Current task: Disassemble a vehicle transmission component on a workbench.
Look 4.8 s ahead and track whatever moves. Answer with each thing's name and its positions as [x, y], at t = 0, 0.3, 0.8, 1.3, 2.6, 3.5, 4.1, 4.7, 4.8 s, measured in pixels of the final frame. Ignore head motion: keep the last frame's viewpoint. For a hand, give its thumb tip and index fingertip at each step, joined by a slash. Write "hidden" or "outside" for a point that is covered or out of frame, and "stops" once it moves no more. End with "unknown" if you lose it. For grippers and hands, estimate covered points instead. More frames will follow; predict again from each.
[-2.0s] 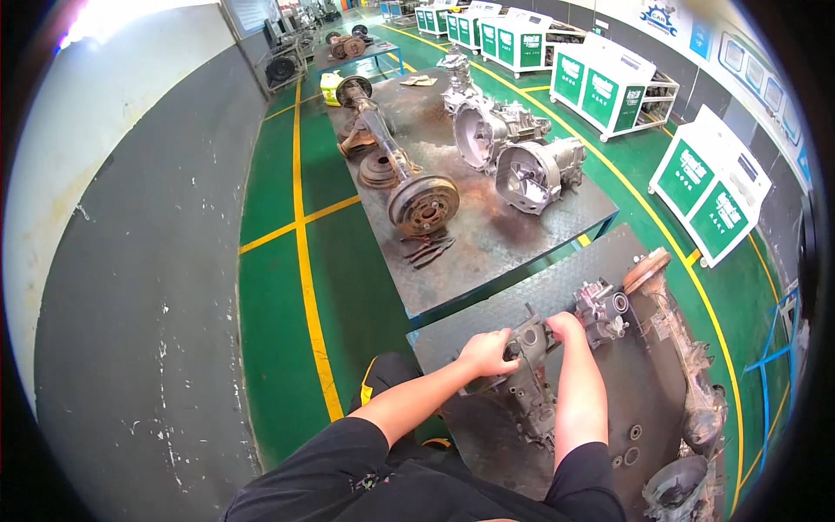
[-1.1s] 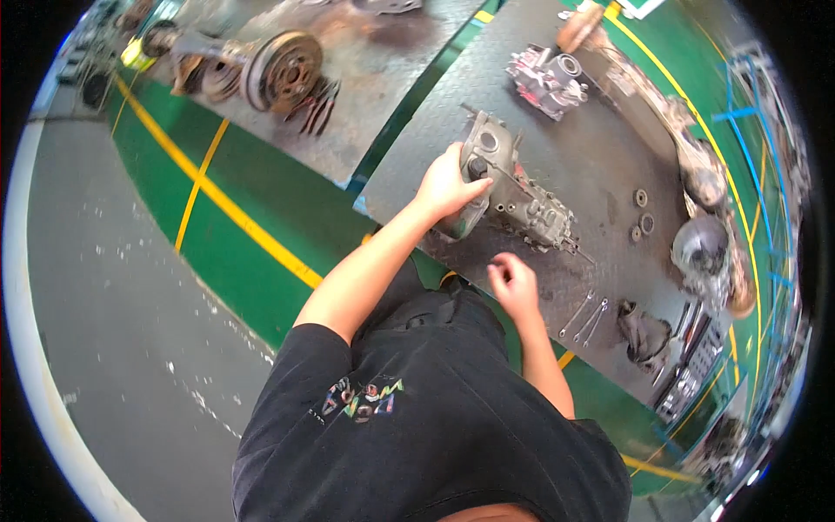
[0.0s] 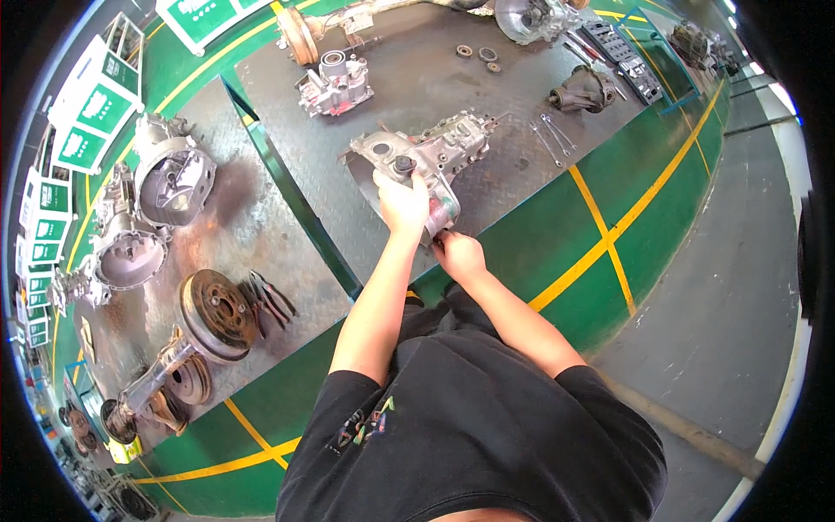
left hand: [416, 174]/[375, 170] [415, 173]/[377, 168] [412, 171]/[375, 164] [412, 172]/[381, 164] [392, 182]/[372, 174] [390, 181]/[365, 176] [402, 177]/[368, 176] stops
right hand: [437, 246]/[440, 240] [434, 244]/[437, 238] [434, 245]/[436, 240] [446, 243]/[450, 240] [455, 167]/[463, 168] [456, 166]/[460, 166] [462, 165]/[472, 160] stops

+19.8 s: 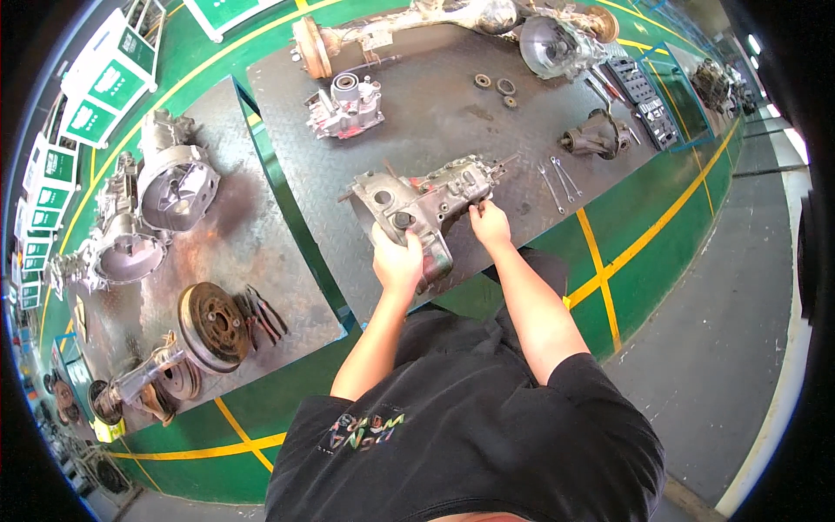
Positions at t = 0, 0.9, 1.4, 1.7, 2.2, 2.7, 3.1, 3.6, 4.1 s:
right hand: [473, 209]/[480, 209] [468, 218]/[476, 223] [455, 221]/[462, 220] stops

